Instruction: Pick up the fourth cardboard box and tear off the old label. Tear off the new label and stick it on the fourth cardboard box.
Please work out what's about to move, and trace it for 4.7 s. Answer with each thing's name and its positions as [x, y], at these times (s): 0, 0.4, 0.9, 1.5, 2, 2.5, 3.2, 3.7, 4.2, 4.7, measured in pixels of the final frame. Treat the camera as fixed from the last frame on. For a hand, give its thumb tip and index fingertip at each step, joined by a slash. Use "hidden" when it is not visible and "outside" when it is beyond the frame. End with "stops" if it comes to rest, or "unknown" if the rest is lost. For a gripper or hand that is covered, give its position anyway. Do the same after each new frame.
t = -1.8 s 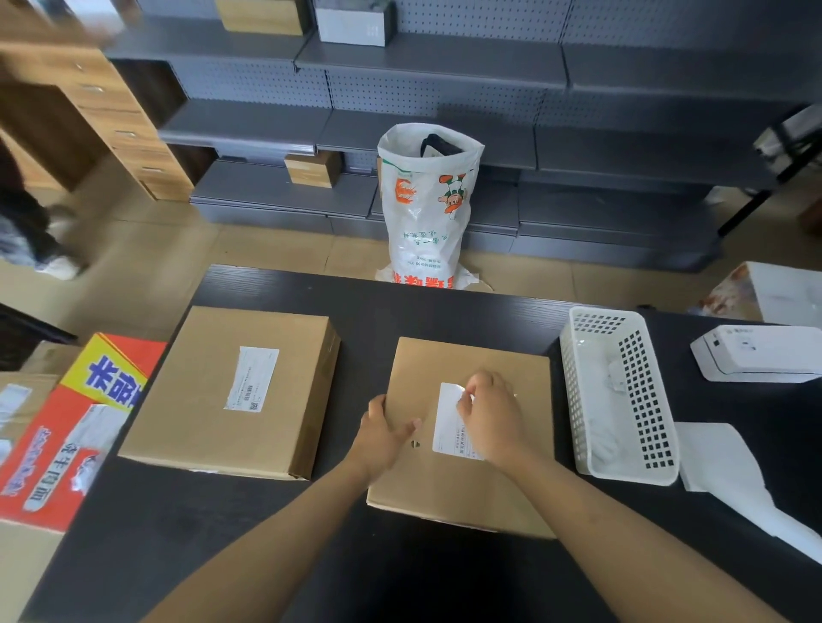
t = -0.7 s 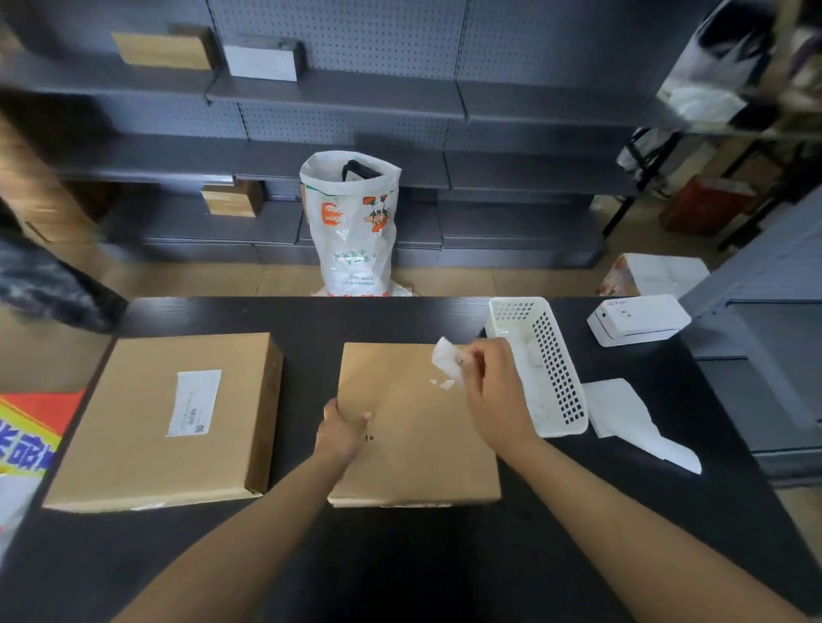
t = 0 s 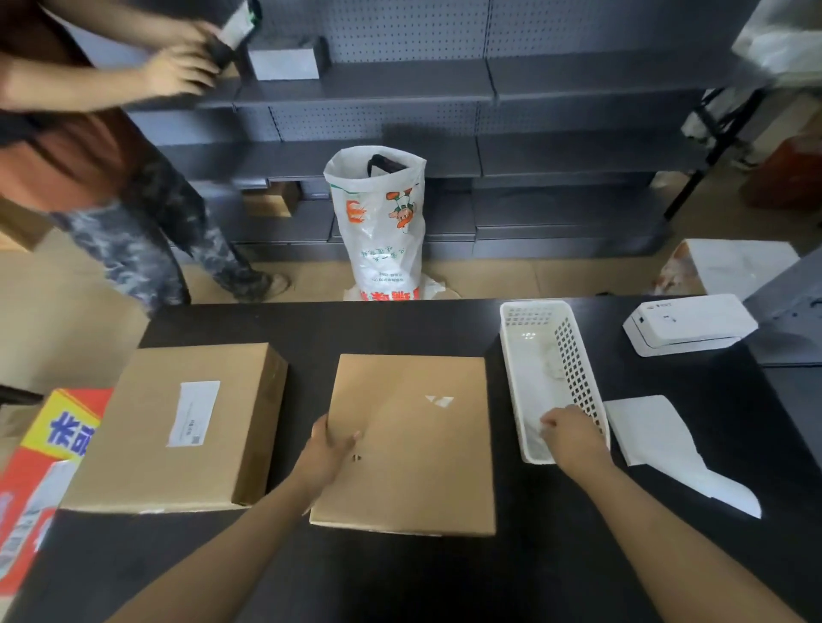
white label backing paper strip: [674, 452] [674, 452] [674, 452] [674, 452] [674, 452] [674, 452] [674, 452] [671, 436] [686, 440] [742, 489]
left hand: [359, 425]/[330, 411] [361, 427]/[331, 414] [366, 432]/[333, 418] [349, 405]/[346, 374] [471, 403]/[468, 373] [664, 455]/[647, 417] [663, 445]/[657, 422] [649, 457]/[649, 424] [661, 436]/[660, 391] [687, 438]/[679, 411]
right hand: [549, 423]/[544, 420] [524, 427]/[545, 397] [535, 408]/[543, 395] [456, 410]/[458, 382] [553, 421]/[554, 388] [757, 467]/[745, 436] [736, 449]/[724, 427] [693, 469]/[680, 440] [709, 480]/[695, 450] [737, 524]/[723, 454]

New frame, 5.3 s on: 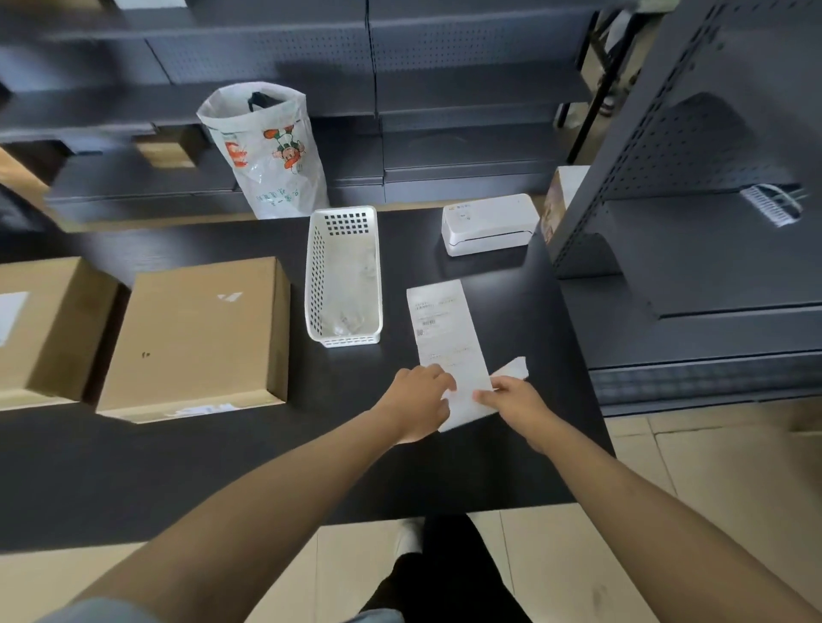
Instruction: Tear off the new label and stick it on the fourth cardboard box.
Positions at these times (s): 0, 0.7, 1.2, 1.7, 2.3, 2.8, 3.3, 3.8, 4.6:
new printed shipping label: [453, 364] [449, 365] [445, 362] [446, 341] [430, 344] [397, 293] [411, 286] [324, 327] [130, 333]
white label backing paper strip: [462, 385] [468, 430] [466, 430] [470, 425] [475, 403] [471, 396] [468, 380] stops
left hand: [448, 396]/[455, 380] [478, 389]/[470, 384] [490, 391]/[477, 388] [474, 372]/[476, 375] [390, 334]/[397, 327] [375, 309]/[374, 283] [409, 305]/[414, 280] [290, 330]/[280, 325] [91, 330]/[95, 339]
right hand: [474, 391]/[476, 385] [475, 409]/[467, 409] [476, 413]/[465, 399] [477, 405]/[469, 402] [511, 412]/[507, 401] [508, 393]/[518, 366] [407, 284]/[407, 305] [354, 298]/[352, 305] [173, 313]/[184, 323]

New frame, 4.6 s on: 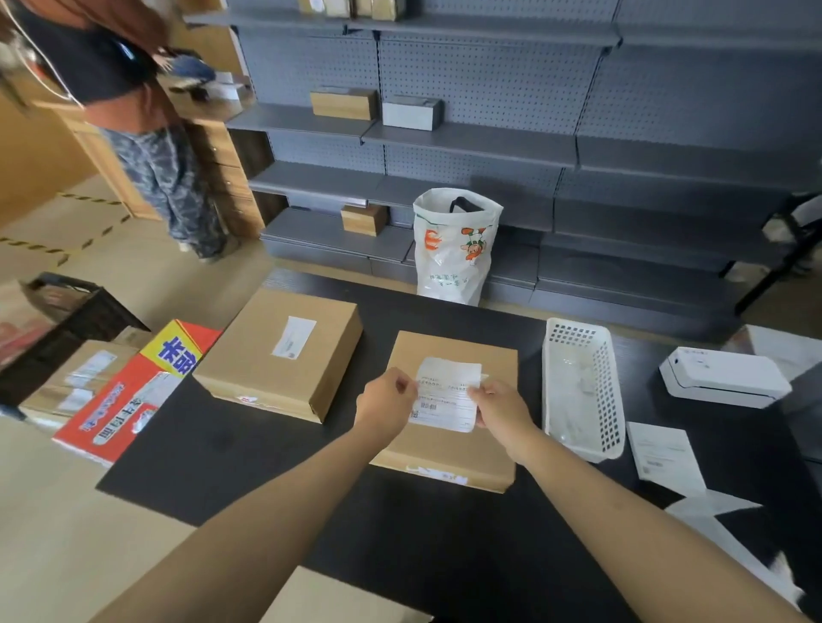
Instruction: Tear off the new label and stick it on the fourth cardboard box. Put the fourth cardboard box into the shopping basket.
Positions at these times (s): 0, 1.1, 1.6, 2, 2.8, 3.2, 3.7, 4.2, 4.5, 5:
flat brown cardboard box: [450, 411] [450, 411] [450, 411] [450, 411] [445, 369] [481, 310] [644, 416] outside hidden hidden
new printed shipping label: [446, 394] [445, 388] [446, 387] [447, 388] [449, 358] [489, 297] [662, 402] outside hidden hidden
left hand: [412, 381]/[413, 389] [423, 399]/[426, 372] [433, 395]/[432, 360] [424, 384]/[414, 347] [405, 342]/[386, 341] [442, 276]/[429, 284] [594, 349]/[570, 342] outside unknown
right hand: [472, 386]/[469, 395] [465, 397]/[478, 369] [463, 395]/[474, 365] [480, 384]/[501, 362] [490, 359]/[516, 365] [502, 323]/[556, 311] [708, 446]/[774, 449] unknown

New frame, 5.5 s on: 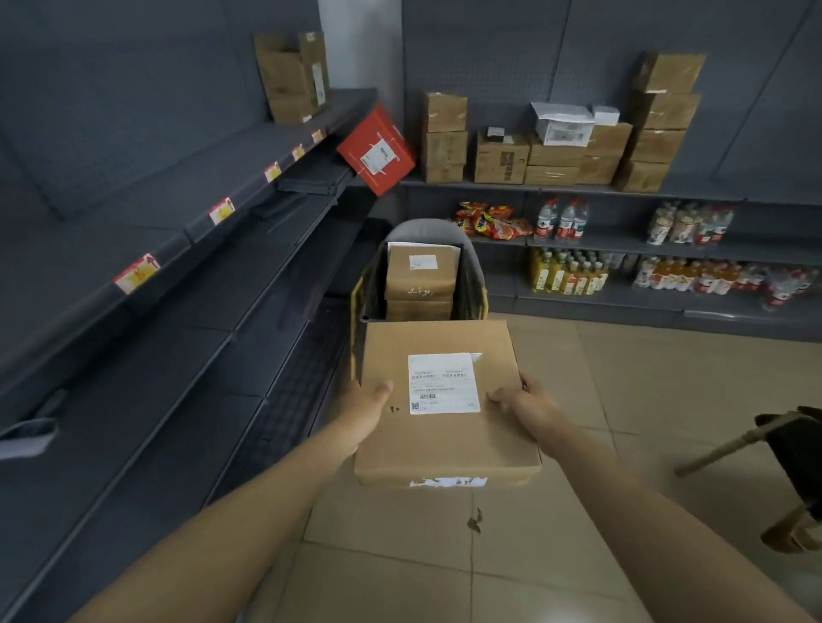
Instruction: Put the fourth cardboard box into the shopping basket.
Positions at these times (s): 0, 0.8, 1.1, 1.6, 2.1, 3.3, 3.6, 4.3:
flat brown cardboard box: [444, 401] [425, 270] [423, 262] [420, 283] [421, 305] stops
new printed shipping label: [443, 383] [425, 261] [423, 261] [418, 295] hidden hidden [415, 326] [415, 326]
left hand: [391, 376]/[374, 381] [395, 253]/[385, 261] [397, 251]/[380, 252] [392, 291]/[386, 292] [392, 312]/[390, 309] [390, 252]/[390, 253] [388, 198]/[386, 198] [283, 175]/[276, 169]
right hand: [490, 391]/[503, 376] [450, 268]/[460, 265] [447, 260]/[459, 260] [436, 288]/[436, 289] [441, 313]/[445, 313] [449, 259]/[452, 255] [447, 206]/[443, 198] [348, 173]/[339, 162]

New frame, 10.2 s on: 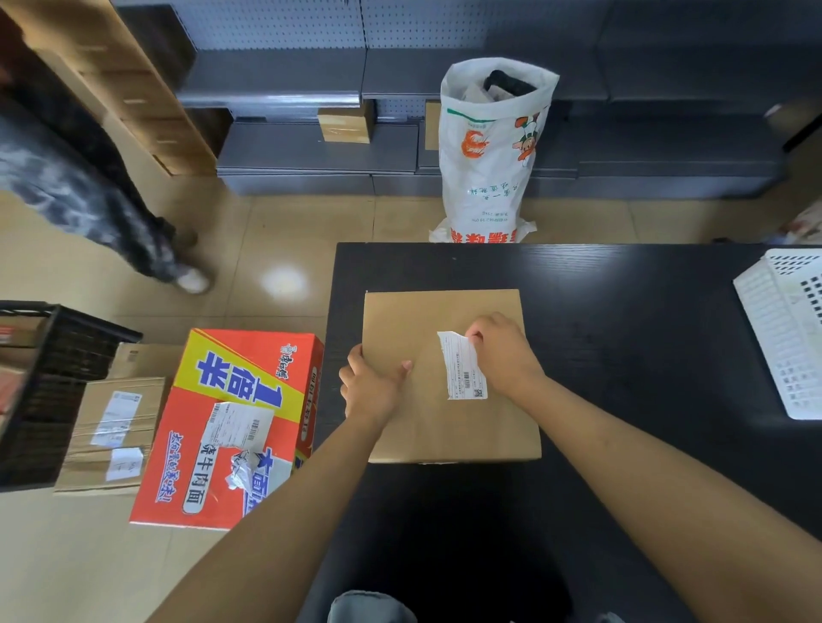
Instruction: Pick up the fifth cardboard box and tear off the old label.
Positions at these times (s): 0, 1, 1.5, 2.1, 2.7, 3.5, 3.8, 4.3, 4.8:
flat brown cardboard box: [448, 374] [451, 374] [451, 374] [451, 374] [451, 374] [453, 375] [474, 374] [614, 387] [669, 413]
old white shipping label: [462, 365] [496, 341] [536, 346] [531, 339] [513, 345] [508, 352] [530, 352] [688, 367] [744, 395]
left hand: [407, 358]/[358, 345] [410, 358]/[363, 342] [410, 359]/[363, 344] [411, 358]/[364, 344] [412, 358]/[364, 343] [413, 359]/[366, 345] [437, 356]/[387, 340] [589, 372]/[524, 352] [658, 399]/[584, 378]
right hand: [491, 339]/[474, 345] [527, 316]/[517, 324] [530, 347]/[543, 338] [532, 345]/[548, 331] [517, 360]/[532, 331] [512, 372]/[527, 340] [534, 374]/[550, 340] [698, 394]/[710, 360] [761, 417]/[766, 385]

